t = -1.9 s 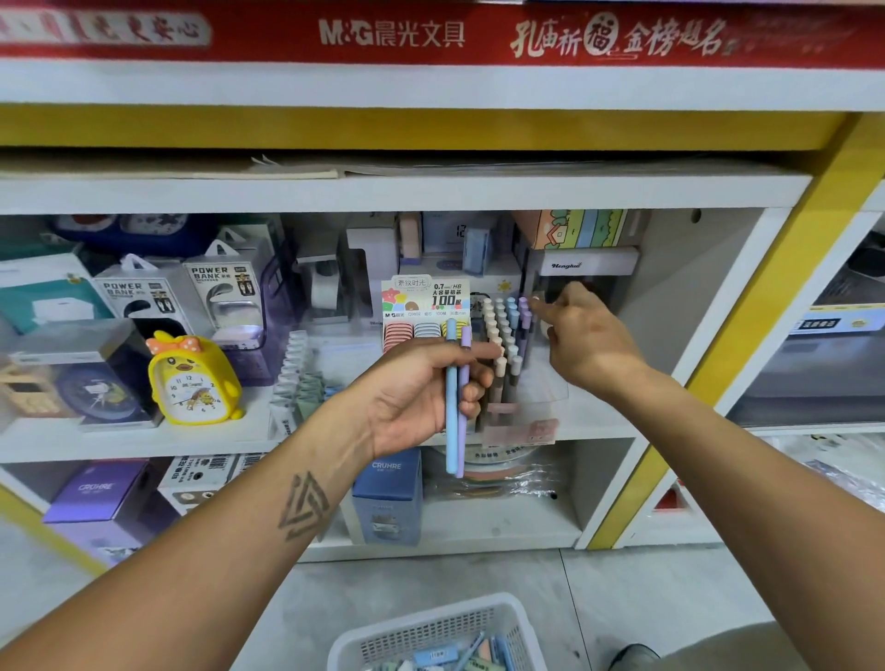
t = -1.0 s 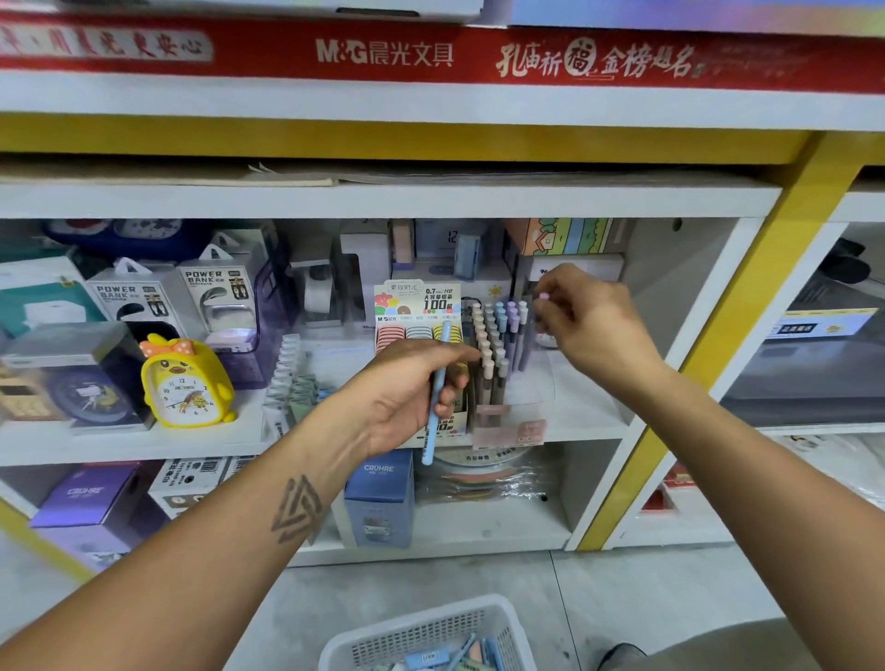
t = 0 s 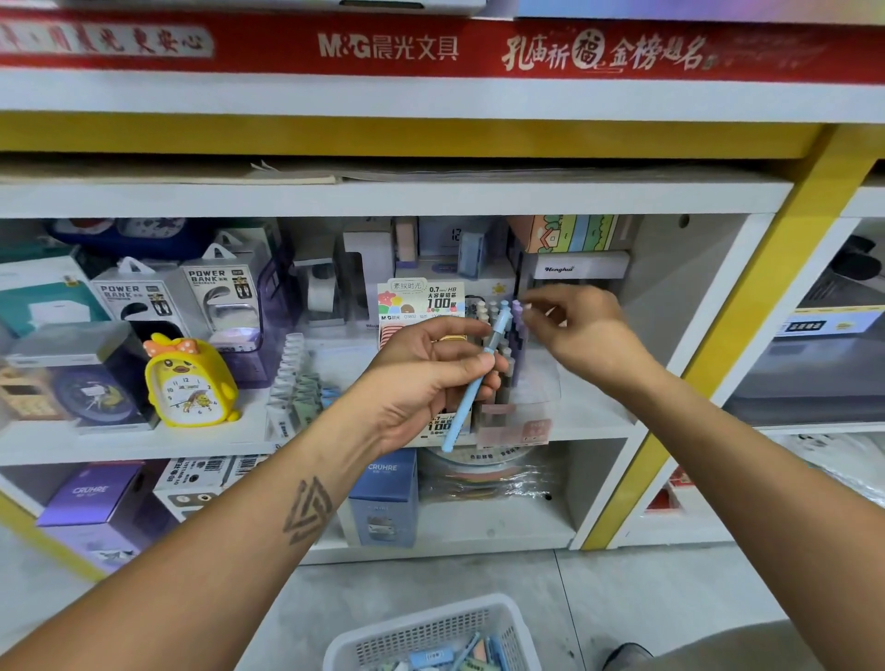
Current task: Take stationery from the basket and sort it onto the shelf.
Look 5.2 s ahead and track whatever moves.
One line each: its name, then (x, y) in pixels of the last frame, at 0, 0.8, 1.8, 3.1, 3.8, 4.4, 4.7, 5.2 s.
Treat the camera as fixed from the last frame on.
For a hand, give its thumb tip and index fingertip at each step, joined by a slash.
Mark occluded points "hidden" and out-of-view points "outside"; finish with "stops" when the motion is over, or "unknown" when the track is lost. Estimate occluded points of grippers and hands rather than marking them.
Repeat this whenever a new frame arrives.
light blue pen: (476, 382) (518, 353) hidden hidden hidden hidden hidden hidden
light blue pen: (466, 652) (466, 652) (466, 652) (466, 652) (466, 652) (455, 666) outside (518, 668)
left hand: (492, 364)/(489, 337) (498, 377)/(506, 331) (459, 394)/(472, 380) outside outside outside outside outside/(460, 669)
right hand: (523, 307)/(516, 307) (527, 320)/(533, 319) (514, 372)/(493, 365) outside outside outside outside (492, 642)/(497, 657)

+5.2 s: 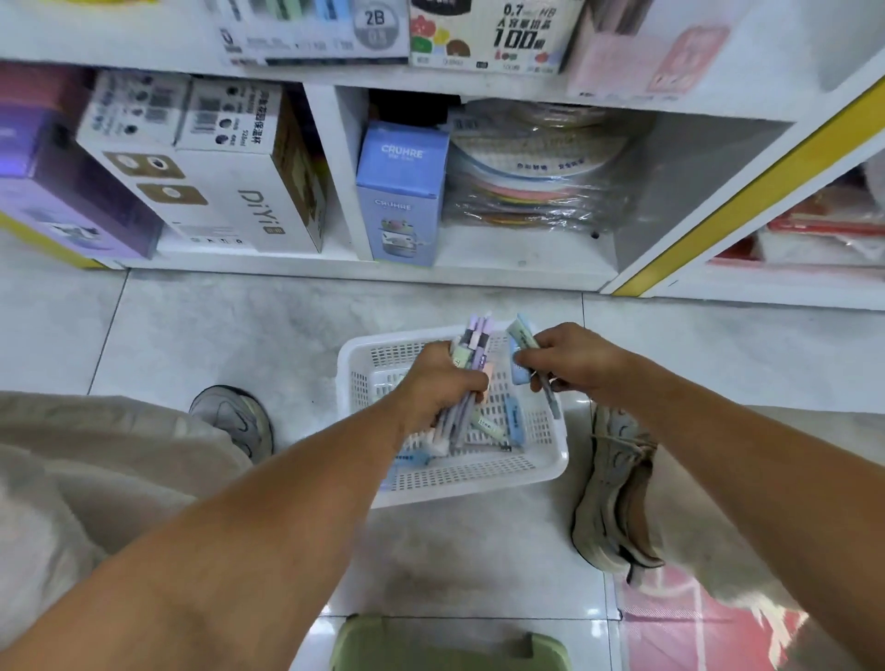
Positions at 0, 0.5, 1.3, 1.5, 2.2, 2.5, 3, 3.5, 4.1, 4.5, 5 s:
light blue pen: (542, 379) (546, 348) outside outside outside outside outside outside hidden hidden hidden
bunch of pastel pens: (460, 385) (456, 292) outside outside outside outside outside outside outside outside outside
green eraser: (521, 333) (515, 264) outside outside outside outside outside outside outside outside outside
blue eraser: (519, 364) (510, 322) (483, 9) outside outside outside outside outside outside outside outside
left hand: (484, 385)/(480, 374) (511, 289)/(500, 271) outside outside outside outside outside outside outside outside outside
right hand: (517, 356)/(521, 369) (501, 306)/(500, 316) outside outside outside outside outside outside outside outside outside

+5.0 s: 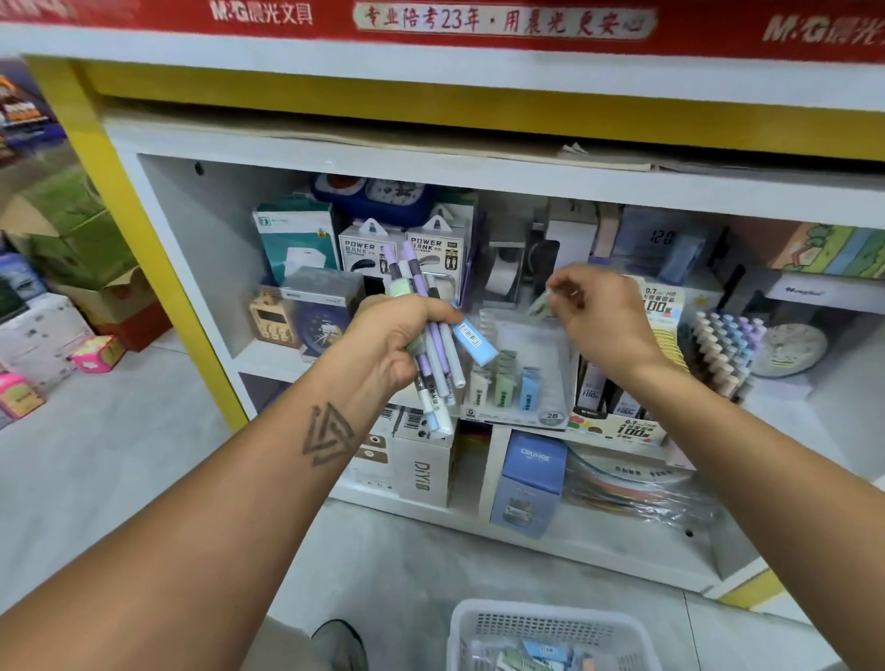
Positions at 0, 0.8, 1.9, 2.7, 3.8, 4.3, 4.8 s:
bunch of pastel pens: (425, 332) (419, 333) (474, 333) (465, 340) (492, 325) (522, 328) (588, 365)
green eraser: (541, 302) (510, 355) stops
blue eraser: (474, 342) (469, 341) (556, 330) (542, 357) hidden hidden hidden
white eraser: hidden hidden hidden hidden (544, 404) (604, 372) (672, 350)
left hand: (460, 324)/(451, 314) (458, 324)/(446, 314) (518, 319)/(499, 315) (508, 331)/(490, 319) (527, 301)/(523, 301) (555, 308)/(551, 303) (632, 360)/(626, 350)
right hand: (551, 300)/(544, 293) (521, 342)/(512, 345) (543, 348)/(534, 320) (562, 348)/(551, 342) (544, 396)/(521, 358) (622, 389)/(592, 352) (683, 366)/(679, 340)

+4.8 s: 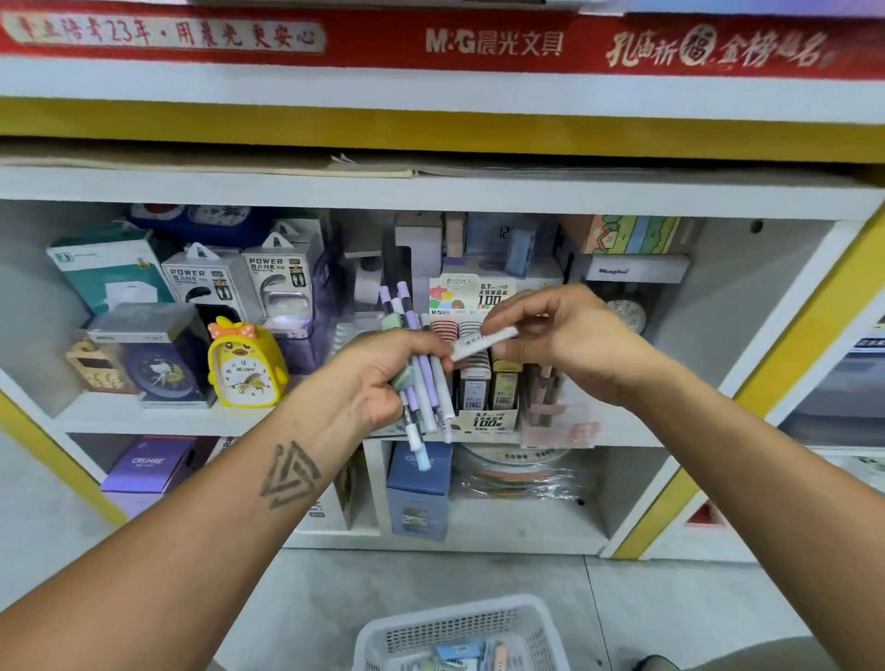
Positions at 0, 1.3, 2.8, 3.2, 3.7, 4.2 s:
bunch of pastel pens: (415, 368) (368, 353) (274, 365) (290, 369) (334, 356) (381, 345)
white eraser: (484, 342) (464, 347) (403, 376) (404, 401) hidden hidden
white pen: hidden hidden hidden hidden (362, 372) (417, 370)
left hand: (453, 357)/(449, 348) (401, 338)/(398, 332) (308, 352)/(304, 341) (324, 356)/(325, 347) (370, 342)/(371, 335) (430, 340)/(420, 328)
right hand: (497, 356)/(487, 332) (479, 326)/(474, 322) (409, 352)/(399, 356) (414, 377)/(407, 386) (342, 384)/(363, 364) (417, 381)/(426, 347)

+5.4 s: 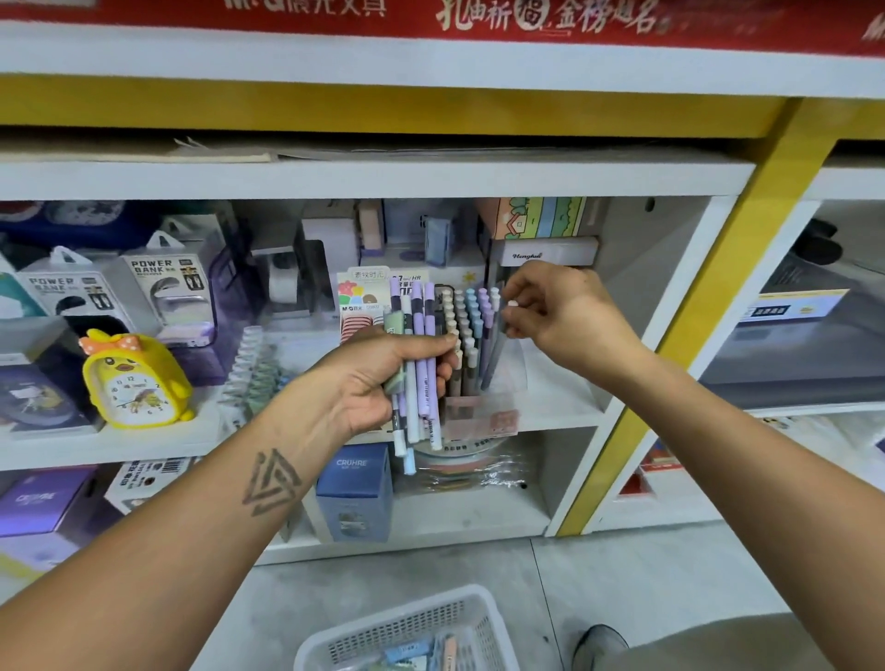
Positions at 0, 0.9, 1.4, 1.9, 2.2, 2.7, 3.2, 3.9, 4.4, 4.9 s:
bunch of pastel pens: (415, 371) (415, 377) (410, 373) (410, 376) (412, 377) (417, 378) (408, 385) (412, 387) (413, 386) (415, 393)
white pen: (496, 346) (495, 321) hidden hidden hidden hidden hidden hidden hidden hidden
purple pen: hidden (434, 359) (453, 349) (493, 343) (484, 347) hidden hidden hidden hidden hidden
purple pen: hidden hidden hidden hidden hidden (431, 368) (501, 327) (494, 345) (488, 356) hidden
left hand: (455, 351)/(457, 349) (455, 359)/(456, 358) (448, 353)/(452, 353) (452, 359)/(453, 362) (457, 362)/(458, 363) (466, 363)/(468, 361) (445, 375)/(449, 375) (451, 374)/(455, 374) (459, 373)/(461, 371) (468, 368)/(474, 380)
right hand: (509, 309)/(507, 304) (504, 317)/(497, 311) (480, 289)/(478, 288) (501, 308)/(504, 302) (492, 322)/(493, 315) (441, 303)/(448, 320) (541, 257)/(528, 265) (502, 304)/(508, 301) (489, 330)/(496, 337) (445, 315)/(451, 310)

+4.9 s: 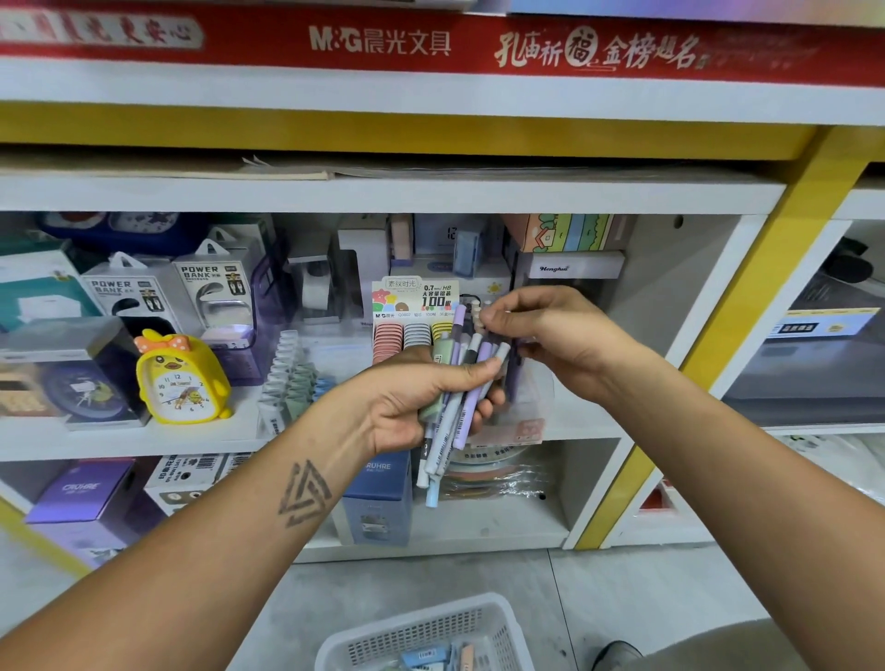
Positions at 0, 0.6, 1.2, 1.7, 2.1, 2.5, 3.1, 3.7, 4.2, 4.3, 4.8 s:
bunch of pastel pens: (451, 397) (442, 397) (452, 398) (456, 414) (433, 404) (448, 409) (451, 406) (442, 402) (449, 400) stops
purple pen: (472, 392) (535, 351) (522, 370) hidden hidden hidden hidden hidden hidden hidden hidden
purple pen: hidden (437, 335) (448, 337) (474, 349) (539, 339) (543, 374) (538, 379) stops
white pen: hidden hidden hidden hidden hidden hidden (466, 398) (550, 349) (542, 349) (539, 347) (534, 342)
left hand: (503, 374)/(508, 386) (483, 374)/(483, 379) (495, 376)/(497, 383) (500, 412)/(504, 413) (478, 380)/(484, 385) (491, 378)/(500, 380) (492, 373)/(502, 375) (480, 375)/(492, 379) (486, 370)/(498, 378) (488, 370)/(498, 376) (495, 373)/(502, 383)
right hand: (479, 324)/(484, 319) (548, 304)/(546, 303) (516, 339)/(527, 346) (493, 283)/(495, 299) (558, 282)/(556, 288) (537, 342)/(538, 340) (531, 325)/(527, 337) (588, 285)/(591, 281) (558, 318)/(553, 317) (551, 320)/(551, 321) (554, 336)/(529, 313)

